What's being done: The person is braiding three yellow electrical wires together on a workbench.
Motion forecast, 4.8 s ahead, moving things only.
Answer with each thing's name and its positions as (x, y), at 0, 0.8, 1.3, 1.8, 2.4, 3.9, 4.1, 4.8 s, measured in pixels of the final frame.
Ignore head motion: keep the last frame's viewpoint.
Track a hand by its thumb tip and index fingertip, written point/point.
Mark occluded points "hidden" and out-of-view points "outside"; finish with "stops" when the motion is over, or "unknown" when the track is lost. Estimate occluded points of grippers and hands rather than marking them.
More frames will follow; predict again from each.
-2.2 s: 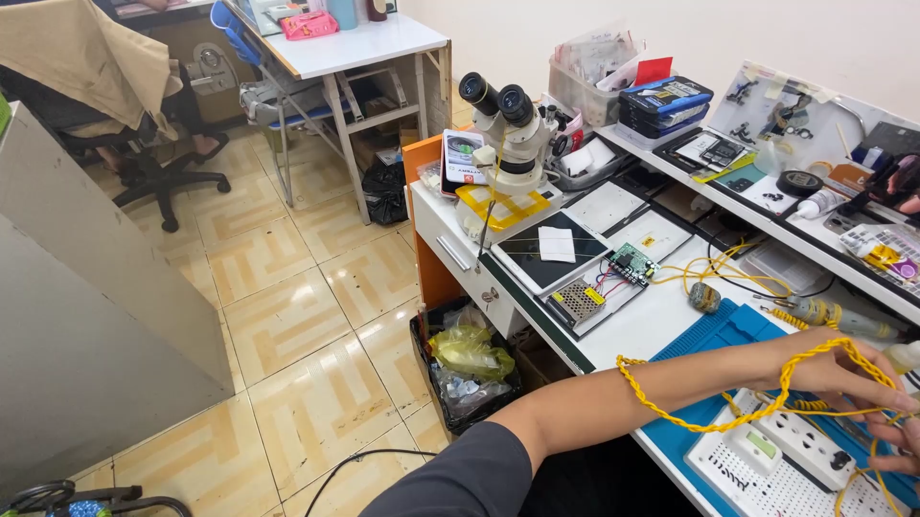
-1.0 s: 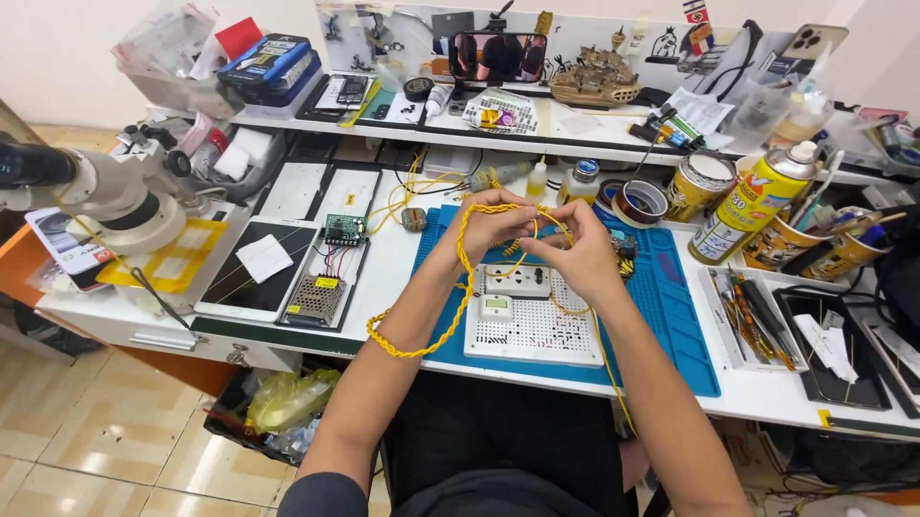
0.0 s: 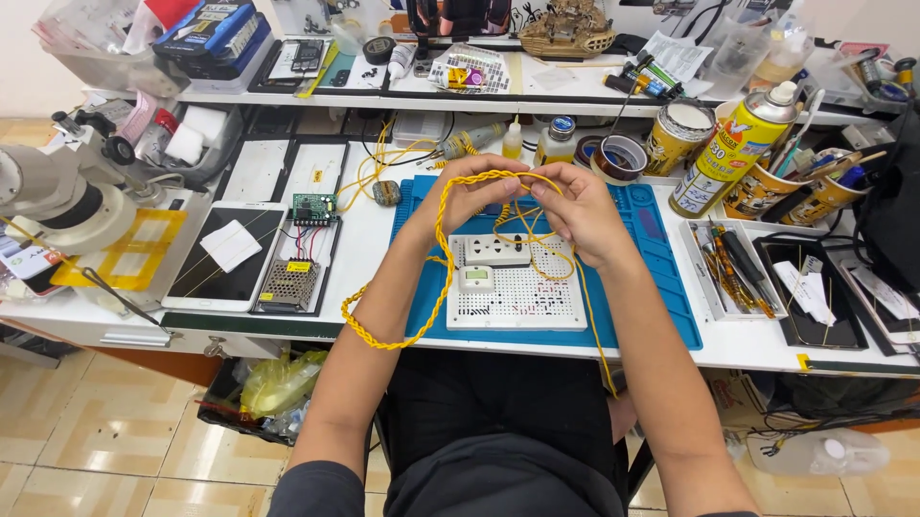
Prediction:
braided yellow wires: (446, 191) (456, 196) (435, 178) (402, 143) (409, 161) (435, 167) (433, 170) (465, 175)
left hand: (521, 185)/(528, 166) (515, 194)/(523, 182) (509, 170)/(513, 166) (470, 138)/(480, 140) (476, 145)/(477, 150) (506, 168)/(506, 171) (503, 162)/(502, 164) (519, 172)/(516, 167)
right hand: (534, 188)/(529, 173) (537, 187)/(535, 182) (534, 194)/(531, 182) (576, 197)/(566, 203) (550, 197)/(541, 185) (523, 195)/(514, 176) (519, 195)/(505, 176) (531, 184)/(525, 169)

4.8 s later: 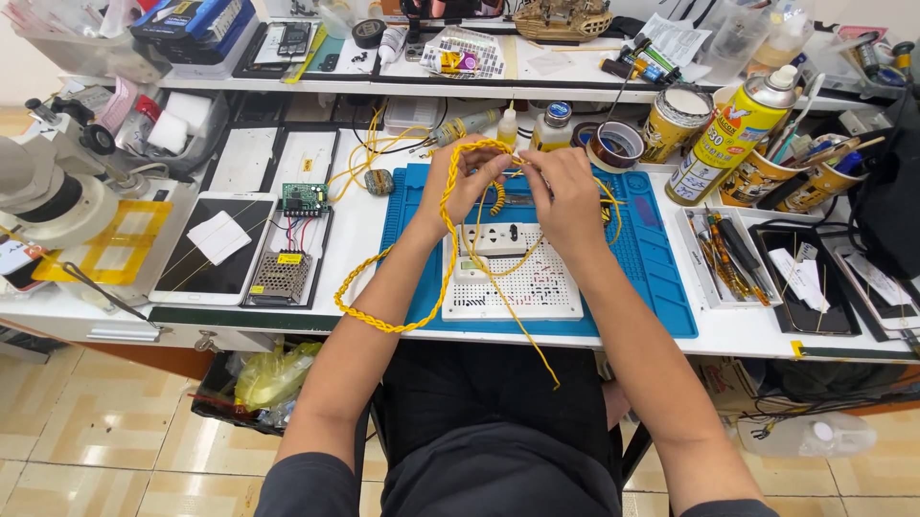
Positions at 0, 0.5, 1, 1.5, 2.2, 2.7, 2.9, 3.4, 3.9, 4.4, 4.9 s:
braided yellow wires: (456, 158) (461, 162) (462, 167) (459, 174) (480, 186) (468, 172) (472, 171) (467, 175) stops
left hand: (511, 154)/(508, 150) (516, 160)/(512, 154) (512, 160)/(512, 152) (506, 175)/(514, 160) (511, 180)/(515, 158) (509, 165)/(516, 151) (506, 165)/(506, 149) (508, 166)/(514, 147) (512, 167)/(514, 149) (512, 163)/(521, 144) (508, 158)/(514, 139)
right hand: (524, 167)/(517, 152) (509, 175)/(522, 168) (512, 174)/(523, 169) (517, 172)/(527, 169) (518, 173)/(528, 169) (524, 171)/(538, 164) (505, 177)/(519, 180) (522, 173)/(520, 184) (525, 171)/(523, 180) (524, 169)/(520, 175) (522, 171)/(529, 153)

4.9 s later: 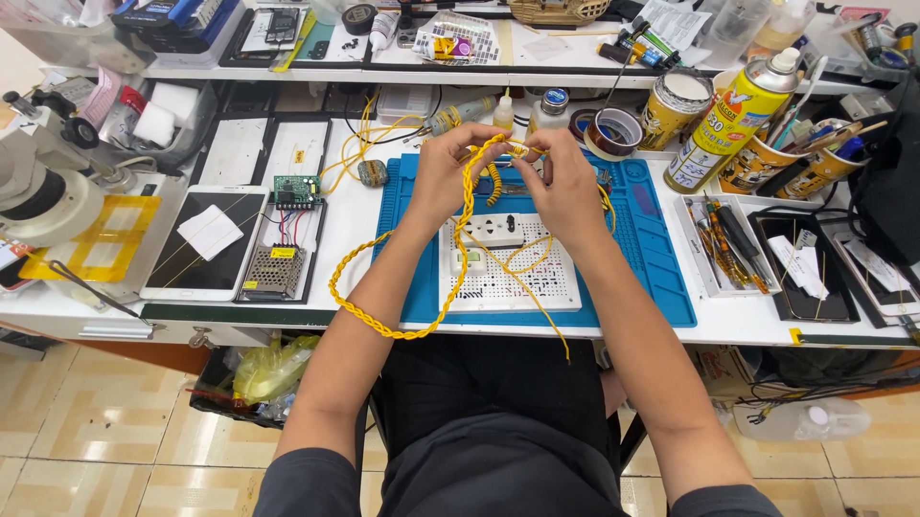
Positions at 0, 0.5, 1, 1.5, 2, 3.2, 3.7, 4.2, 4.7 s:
braided yellow wires: (467, 172) (471, 175) (435, 165) (432, 166) (403, 159) (444, 189) (439, 186) (440, 181) (448, 186)
left hand: (505, 148)/(511, 128) (482, 141)/(493, 127) (482, 129)/(485, 121) (494, 140)/(492, 129) (463, 116)/(466, 106) (514, 152)/(513, 140) (510, 155)/(510, 145) stops
right hand: (519, 161)/(526, 143) (524, 166)/(508, 155) (501, 203)/(481, 175) (509, 200)/(485, 168) (505, 174)/(503, 139) (500, 178)/(523, 139) (503, 175)/(517, 154) (512, 172)/(512, 153) (509, 189)/(514, 155)

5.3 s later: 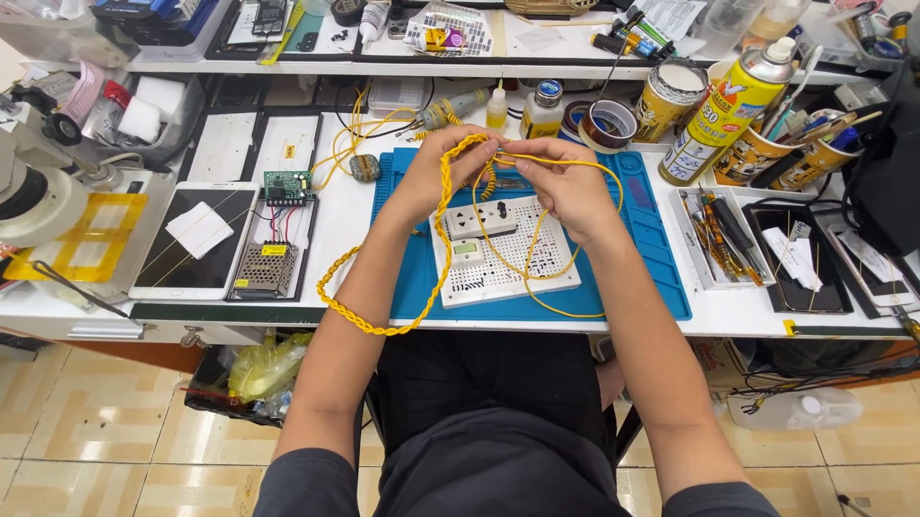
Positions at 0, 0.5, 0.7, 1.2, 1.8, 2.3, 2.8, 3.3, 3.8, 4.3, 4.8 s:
braided yellow wires: (446, 168) (462, 181) (455, 179) (438, 177) (436, 179) (396, 160) (409, 174) (413, 184) (426, 192) (442, 200) (444, 195)
left hand: (494, 146)/(503, 140) (505, 157)/(506, 134) (502, 152)/(504, 132) (494, 147)/(498, 129) (485, 133)/(489, 115) (439, 112)/(437, 97) (474, 125)/(474, 106) (486, 135)/(490, 118) (495, 144)/(498, 125) (503, 151)/(508, 138) (505, 150)/(509, 135)
right hand: (518, 164)/(508, 142) (522, 161)/(514, 141) (522, 156)/(516, 138) (518, 148)/(508, 149) (520, 146)/(509, 137) (576, 164)/(575, 151) (602, 129)/(649, 76) (570, 125)/(551, 109) (506, 171)/(510, 150) (503, 173)/(515, 165) (509, 162)/(515, 159)

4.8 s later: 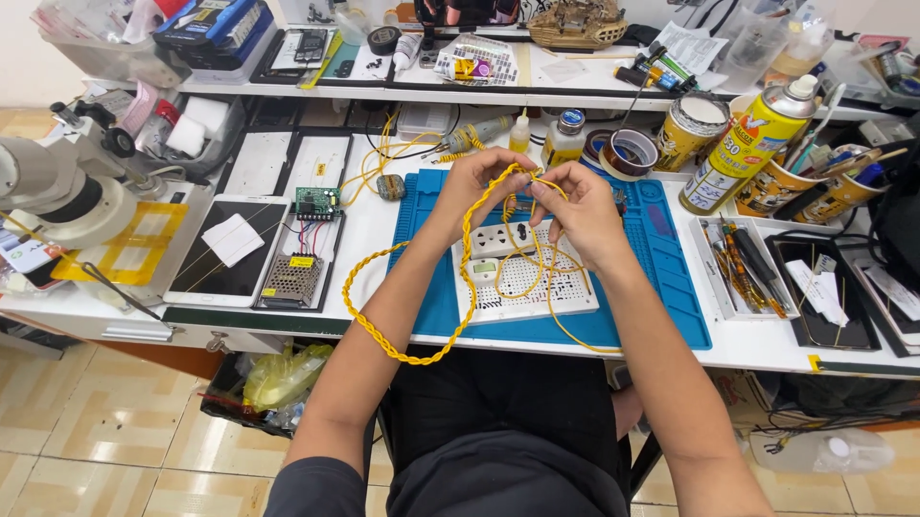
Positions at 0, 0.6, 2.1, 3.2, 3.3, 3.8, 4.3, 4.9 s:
braided yellow wires: (469, 215) (461, 208) (471, 219) (481, 224) (488, 221) (521, 221) stops
left hand: (530, 175)/(534, 160) (524, 172)/(528, 162) (526, 191)/(524, 178) (524, 186)/(526, 176) (528, 185)/(530, 171) (532, 184)/(537, 163) (526, 190)/(531, 169) (518, 186)/(525, 166)

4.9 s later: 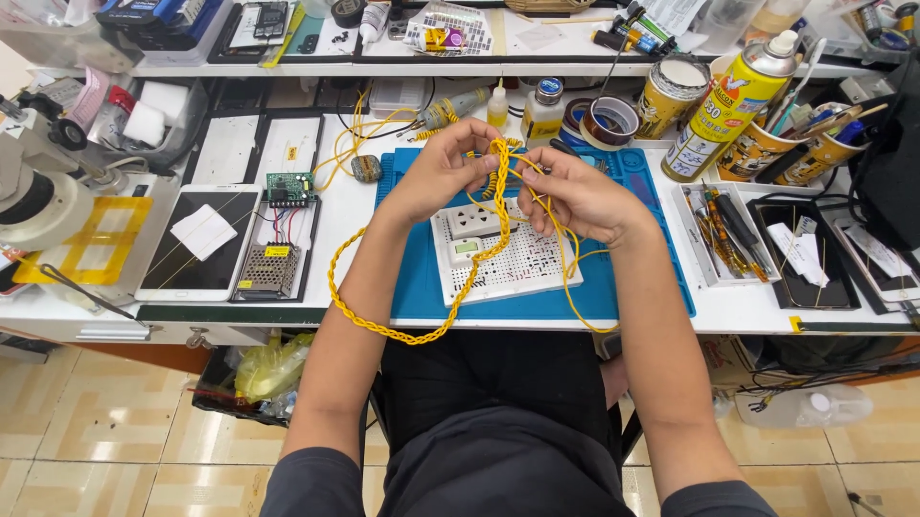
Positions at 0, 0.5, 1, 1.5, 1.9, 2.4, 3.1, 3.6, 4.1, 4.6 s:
braided yellow wires: (500, 198) (482, 188) (440, 174) (481, 181) (503, 192) (514, 197) (520, 196) (524, 199) (512, 198) (489, 195)
left hand: (495, 159)/(501, 137) (486, 143)/(488, 121) (445, 114)/(450, 105) (479, 142)/(486, 122) (502, 146)/(510, 127) (507, 151)/(518, 131) (501, 150)/(509, 135) (504, 156)/(506, 151) (503, 157)/(506, 142) (499, 148)/(500, 140)
right hand: (523, 172)/(514, 172) (552, 184)/(568, 188) (588, 172)/(594, 174) (552, 150)/(568, 109) (515, 162)/(507, 143) (520, 161)/(516, 142) (532, 145)/(537, 134) (518, 155)/(517, 142) (523, 160)/(517, 143) (527, 144)/(532, 141)

